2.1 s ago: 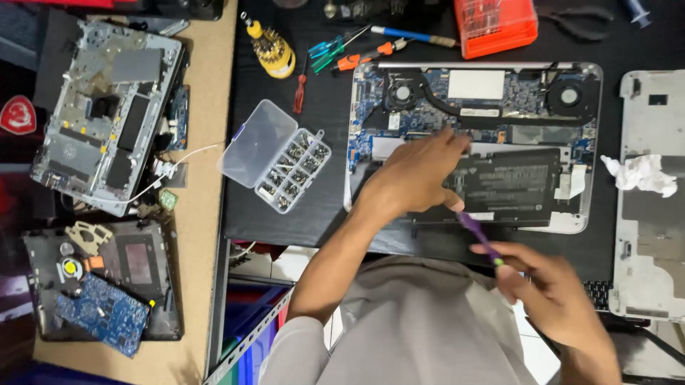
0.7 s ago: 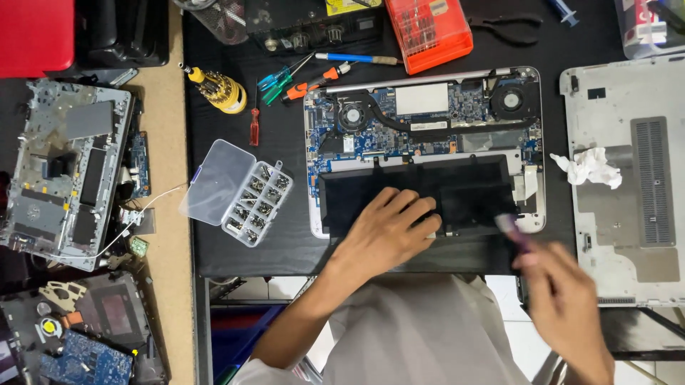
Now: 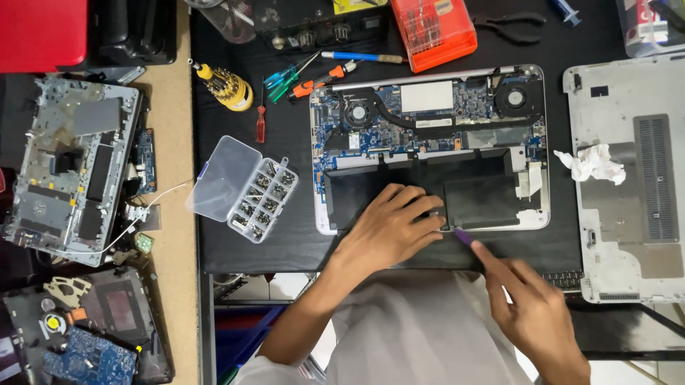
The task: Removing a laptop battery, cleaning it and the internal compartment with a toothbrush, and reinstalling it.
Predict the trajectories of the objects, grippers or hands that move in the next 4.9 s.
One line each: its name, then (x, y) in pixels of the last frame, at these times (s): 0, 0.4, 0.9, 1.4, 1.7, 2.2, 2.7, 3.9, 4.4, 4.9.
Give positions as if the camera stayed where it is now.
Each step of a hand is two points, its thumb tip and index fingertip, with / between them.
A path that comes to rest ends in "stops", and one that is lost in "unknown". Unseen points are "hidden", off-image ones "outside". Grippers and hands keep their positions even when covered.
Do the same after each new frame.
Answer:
flat black laptop battery: (420, 192) (419, 191) (420, 191) (422, 192) (422, 191) (422, 194) (418, 197) (408, 130) (409, 133) (415, 132)
purple and green toothbrush: (487, 261) (483, 261) (490, 266) (498, 269) (497, 262) (505, 255) (513, 250) (469, 193) (457, 204) (389, 208)
left hand: (442, 230)/(436, 223) (438, 227)/(438, 221) (445, 211)/(454, 208) (444, 215)/(454, 213) (456, 227)/(456, 212) (450, 234)/(461, 202) (441, 239)/(448, 168) (437, 171)/(435, 105) (431, 162)/(432, 106) (364, 176)/(361, 99)
right hand: (497, 275)/(479, 246) (497, 278)/(470, 246) (500, 280)/(486, 260) (500, 283)/(494, 259) (502, 275)/(492, 251) (514, 267)/(504, 246) (520, 258)/(512, 237) (480, 207)/(468, 183) (471, 222)/(453, 193) (403, 224)/(381, 199)

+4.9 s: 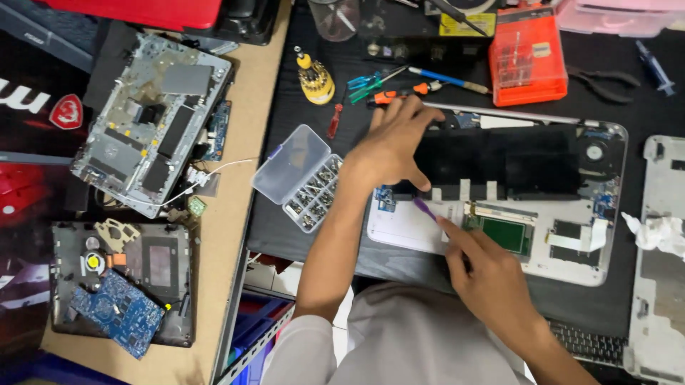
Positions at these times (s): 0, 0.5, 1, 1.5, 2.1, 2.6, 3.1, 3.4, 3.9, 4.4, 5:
flat black laptop battery: (487, 163) (488, 162) (487, 164) (488, 163) (486, 165) (495, 172) (489, 194) stops
purple and green toothbrush: (447, 229) (440, 230) (443, 224) (494, 212) (569, 131) (554, 147) (543, 172) (528, 135) (503, 82) (479, 86) (480, 86)
left hand: (424, 193)/(440, 120) (423, 190)/(437, 123) (423, 192)/(437, 126) (423, 192)/(427, 136) (437, 172)/(439, 138) (463, 132)/(447, 81) (457, 152)/(440, 122) (457, 152)/(435, 130) (456, 153)/(430, 135) (456, 153)/(423, 137) (452, 153)/(429, 132)
right hand: (457, 248)/(442, 219) (454, 253)/(437, 223) (456, 250)/(441, 215) (490, 227)/(485, 204) (550, 135)/(559, 127) (531, 165)/(578, 188) (522, 188)/(529, 194) (533, 151)/(525, 130) (529, 80)/(503, 76) (501, 77)/(471, 84) (506, 75)/(471, 84)

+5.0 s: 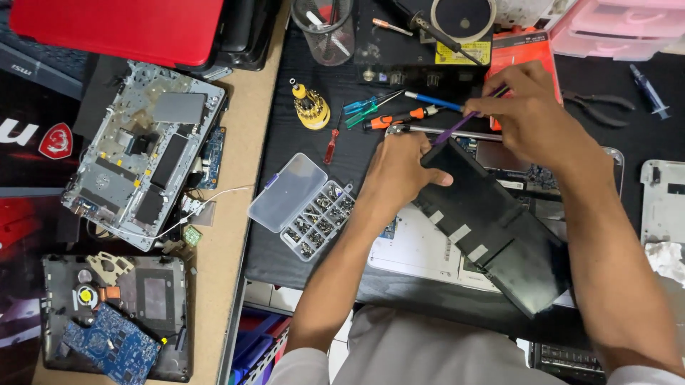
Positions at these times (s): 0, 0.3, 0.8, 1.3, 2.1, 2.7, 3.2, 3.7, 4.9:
flat black laptop battery: (492, 226) (492, 226) (491, 227) (492, 228) (491, 228) (490, 226) (495, 233) (502, 240) (500, 242)
purple and green toothbrush: (475, 113) (470, 116) (479, 113) (484, 110) (479, 114) (476, 119) (526, 96) (541, 162) (555, 151)
left hand: (449, 181)/(425, 159) (448, 182)/(422, 157) (450, 183)/(423, 156) (449, 183)/(422, 156) (449, 184)/(420, 159) (443, 185)/(420, 163) (449, 196)/(419, 169) (470, 209)/(477, 173) (469, 207)/(475, 176)
right hand: (501, 102)/(466, 111) (489, 112)/(461, 115) (474, 118)/(471, 114) (478, 113)/(473, 111) (472, 118)/(469, 116) (465, 127)/(470, 123) (526, 92)/(525, 88) (531, 170)/(522, 167) (546, 154)/(536, 156)

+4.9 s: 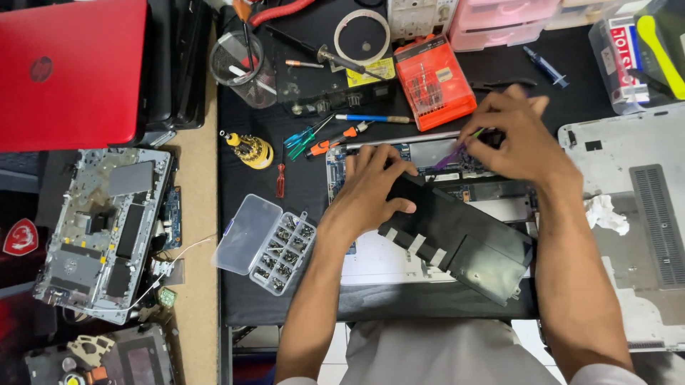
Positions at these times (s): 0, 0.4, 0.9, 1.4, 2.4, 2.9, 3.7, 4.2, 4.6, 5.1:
flat black laptop battery: (449, 232) (447, 232) (428, 220) stops
purple and green toothbrush: (475, 138) (486, 132) (442, 144) (443, 142) (434, 152) (432, 152) (429, 154) (461, 129) (472, 161) (472, 159)
left hand: (415, 206)/(413, 177) (408, 214)/(395, 188) (393, 202)/(387, 174) (391, 201)/(388, 175) (393, 208)/(387, 181) (394, 208)/(388, 181) (393, 209)/(387, 183) (395, 207)/(386, 185) (420, 218)/(417, 179) (421, 217)/(412, 186)
right hand: (467, 143)/(462, 146) (483, 130)/(473, 134) (428, 156)/(437, 147) (427, 153)/(438, 145) (414, 170)/(426, 159) (413, 169)/(427, 158) (412, 168)/(422, 158) (444, 141)/(456, 128) (449, 176)/(461, 167) (450, 173)/(461, 165)

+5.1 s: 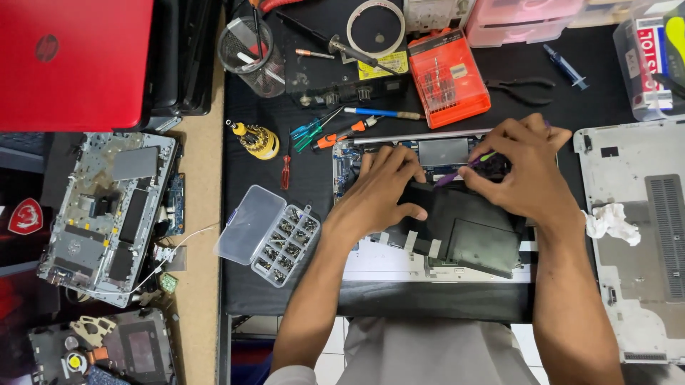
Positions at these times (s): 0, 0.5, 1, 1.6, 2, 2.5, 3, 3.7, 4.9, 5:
flat black laptop battery: (429, 220) (428, 222) (428, 221) (431, 221) (434, 225) (418, 200) stops
purple and green toothbrush: (483, 159) (482, 161) (480, 161) (586, 115) (571, 187) (520, 139) (526, 146) (529, 139) (518, 141) (513, 141)
left hand: (426, 216)/(419, 185) (427, 216)/(421, 184) (426, 216)/(418, 186) (425, 218)/(416, 191) (422, 219)/(412, 192) (407, 200)/(400, 169) (435, 187)/(394, 175) (438, 189)/(394, 176) (471, 218)/(447, 165) (468, 218)/(445, 164)
right hand: (459, 173)/(471, 165) (458, 174)/(469, 166) (456, 176)/(467, 166) (573, 104)/(576, 111) (574, 189)/(568, 194) (514, 136)/(517, 139) (479, 148)/(498, 147) (480, 144)/(504, 140) (473, 151)/(494, 145) (466, 153)/(489, 146)

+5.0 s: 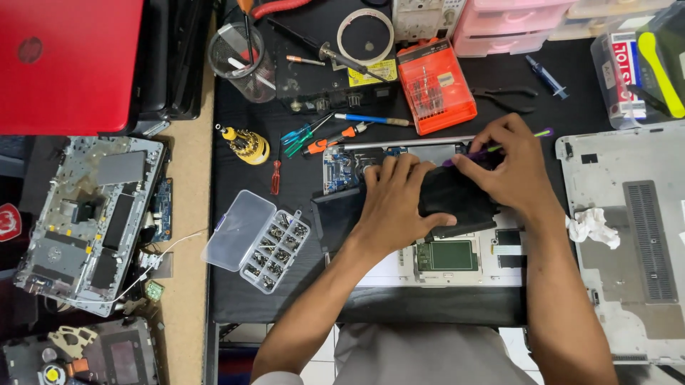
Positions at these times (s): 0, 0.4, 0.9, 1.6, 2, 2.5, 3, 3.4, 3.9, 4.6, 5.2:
flat black laptop battery: (405, 207) (404, 209) (402, 208) (402, 210) (390, 207) stops
purple and green toothbrush: (497, 148) (503, 144) (498, 145) (499, 145) (525, 148) (538, 164) (545, 169) (536, 172) (534, 172) (529, 177) (532, 180)
left hand: (454, 222)/(432, 170) (453, 219)/(431, 170) (458, 221)/(432, 168) (459, 224)/(434, 169) (446, 210)/(418, 159) stops
right hand: (452, 159)/(474, 152) (461, 153)/(481, 149) (456, 159)/(473, 153) (457, 156)/(474, 153) (482, 157)/(498, 152) (493, 182)/(509, 176) (497, 184)/(514, 178) (491, 186)/(506, 181) (489, 187)/(503, 181) (485, 192)/(500, 187) (486, 201)/(503, 193)

